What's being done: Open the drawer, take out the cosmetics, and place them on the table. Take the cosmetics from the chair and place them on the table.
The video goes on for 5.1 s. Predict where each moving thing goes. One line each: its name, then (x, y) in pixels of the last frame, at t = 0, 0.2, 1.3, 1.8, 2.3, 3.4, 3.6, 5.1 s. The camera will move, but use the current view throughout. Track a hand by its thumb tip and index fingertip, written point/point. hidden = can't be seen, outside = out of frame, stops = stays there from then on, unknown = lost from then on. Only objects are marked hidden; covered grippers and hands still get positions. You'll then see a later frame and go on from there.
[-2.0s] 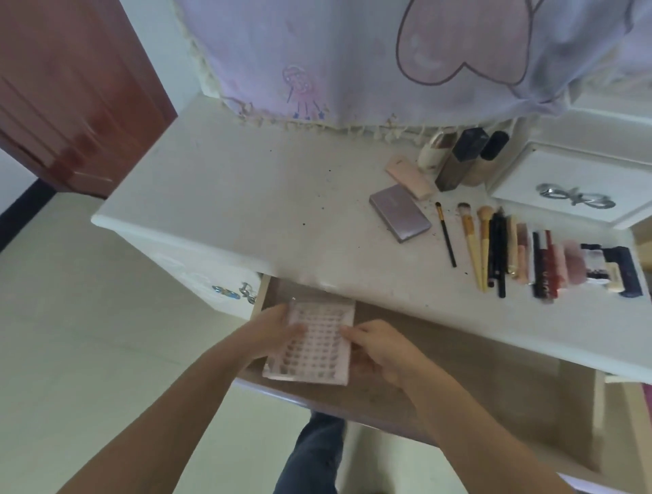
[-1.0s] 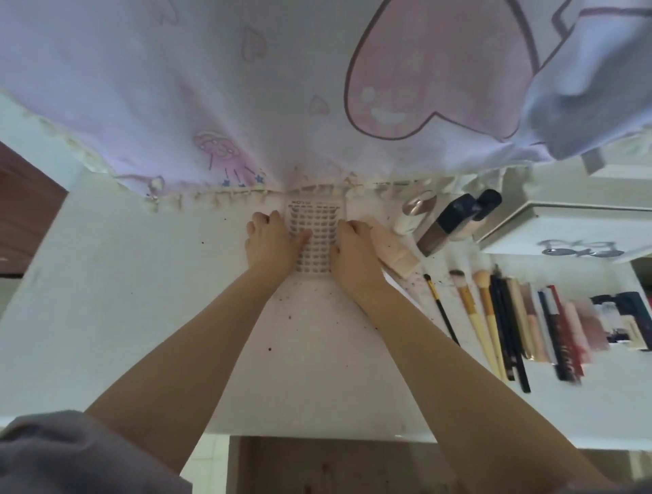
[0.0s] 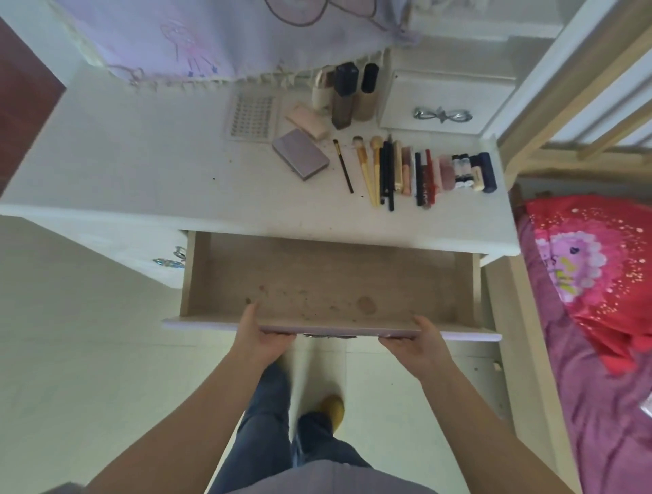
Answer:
wide wooden drawer with lilac front: (332, 295) (332, 290) (322, 250) (290, 320) stops
left hand: (266, 295)/(287, 308) (260, 287)/(273, 318) (283, 241)/(285, 245) (345, 145)/(338, 104) (398, 300)/(415, 264) outside unknown
right hand: (404, 314)/(392, 322) (412, 312)/(402, 316) (386, 251)/(379, 255) (385, 166)/(405, 139) (420, 332)/(471, 317) outside outside unknown

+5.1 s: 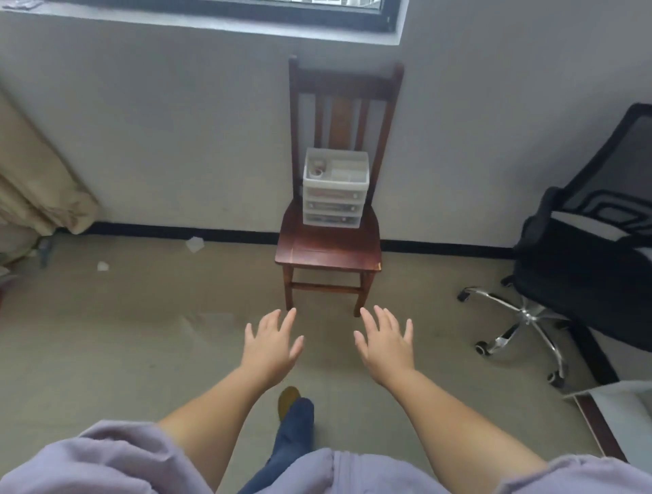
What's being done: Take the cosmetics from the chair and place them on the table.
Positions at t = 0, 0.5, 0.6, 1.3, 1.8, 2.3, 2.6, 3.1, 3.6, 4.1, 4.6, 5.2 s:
small round white eyeshadow pot: (318, 171) (318, 171) (318, 171) (317, 181) (301, 162) (229, 208) (182, 384) outside hidden hidden hidden hidden
small pink square blush case: (320, 163) (320, 163) (320, 163) (317, 168) (313, 157) (244, 192) (189, 322) outside hidden hidden hidden hidden
small translucent square case: hidden (320, 152) (320, 152) (317, 162) (312, 151) (242, 187) (186, 320) outside hidden hidden hidden hidden
left hand: (299, 333)/(290, 304) (311, 196)/(308, 180) (314, 185)/(308, 171) (318, 191)/(312, 182) (307, 162)/(295, 155) (236, 206)/(216, 203) (194, 377)/(159, 388) outside unknown
right hand: (358, 328)/(364, 305) (352, 185)/(354, 176) (346, 172)/(348, 166) (319, 169)/(315, 161) (316, 159)/(313, 153) (253, 198)/(241, 185) (203, 321)/(181, 314) outside unknown

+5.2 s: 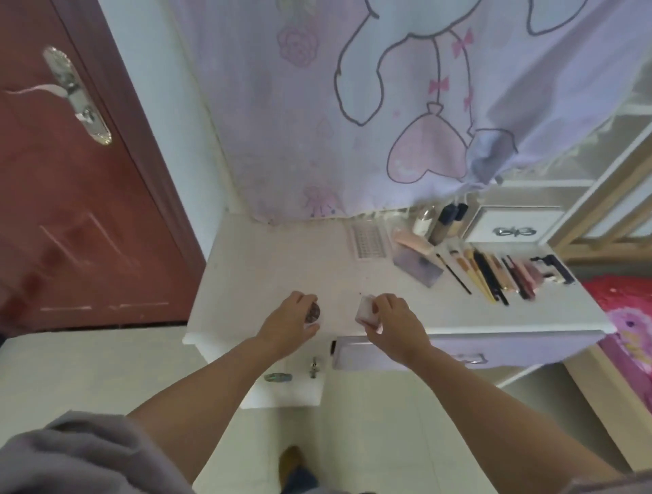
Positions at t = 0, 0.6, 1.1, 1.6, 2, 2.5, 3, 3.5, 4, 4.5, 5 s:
small round white eyeshadow pot: (312, 312) (309, 229) (308, 230) (307, 230) (307, 230) (307, 230) hidden hidden hidden hidden hidden
small pink square blush case: (367, 313) (328, 228) (329, 231) (331, 227) (331, 227) (331, 227) hidden hidden hidden hidden hidden
small translucent square case: (367, 310) (327, 222) (328, 226) (322, 248) (321, 241) (321, 241) hidden hidden hidden hidden hidden
left hand: (318, 321)/(315, 296) (314, 234)/(309, 221) (309, 241)/(297, 227) (296, 256)/(289, 250) (297, 246)/(290, 244) (353, 257)/(354, 253) outside unknown
right hand: (368, 326)/(376, 306) (330, 233)/(330, 223) (329, 240)/(331, 229) (325, 266)/(329, 256) (332, 231)/(339, 237) (391, 279)/(410, 268) outside unknown

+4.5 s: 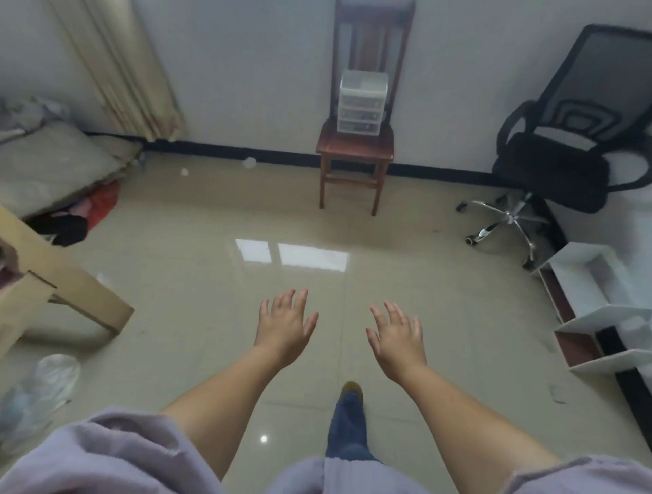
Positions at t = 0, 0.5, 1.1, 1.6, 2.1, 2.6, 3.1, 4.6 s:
small clear palette with pink shades: hidden hidden hidden hidden hidden (363, 114) (362, 114) (361, 94)
clear plastic organizer drawer: (360, 115) (360, 115) (360, 115) (360, 115) (362, 99) (359, 93) (357, 55) (357, 55)
left hand: (313, 310)/(302, 286) (342, 178)/(332, 169) (344, 99)/(339, 96) (350, 75)/(349, 79) (349, 95)/(348, 98) (349, 94)/(348, 98) (351, 115)/(357, 106) (348, 93)/(344, 94)
right hand: (370, 325)/(374, 303) (388, 185)/(389, 176) (383, 111)/(385, 109) (370, 96)/(371, 103) (361, 108)/(360, 102) (357, 122)/(357, 122) (362, 113)/(363, 110) (359, 90)/(359, 91)

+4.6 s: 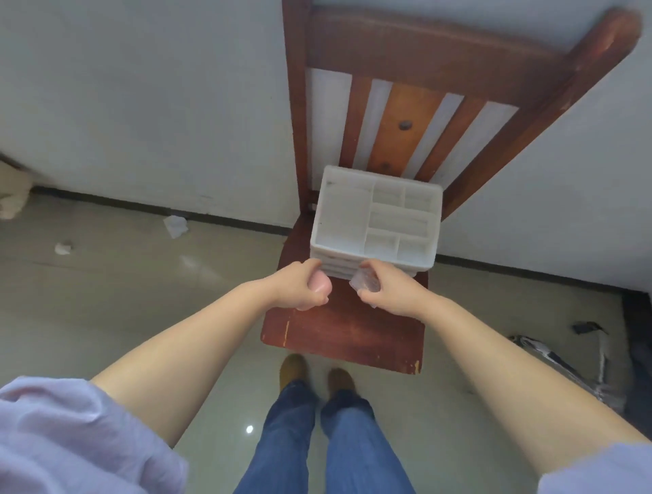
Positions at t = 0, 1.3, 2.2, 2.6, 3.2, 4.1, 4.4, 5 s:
right hand: (358, 290)/(361, 262) outside unknown

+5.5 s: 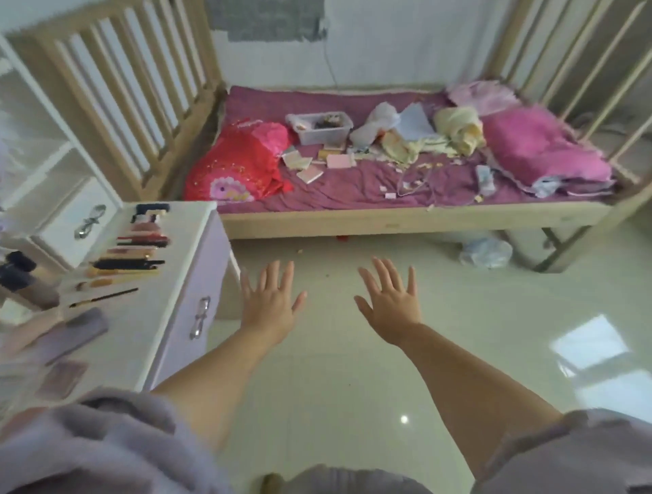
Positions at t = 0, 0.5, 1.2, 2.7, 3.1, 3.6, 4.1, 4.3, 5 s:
left hand: (303, 290)/(284, 268) outside/(638, 340) outside outside outside outside outside outside outside
right hand: (356, 294)/(361, 265) outside outside outside outside outside outside outside outside

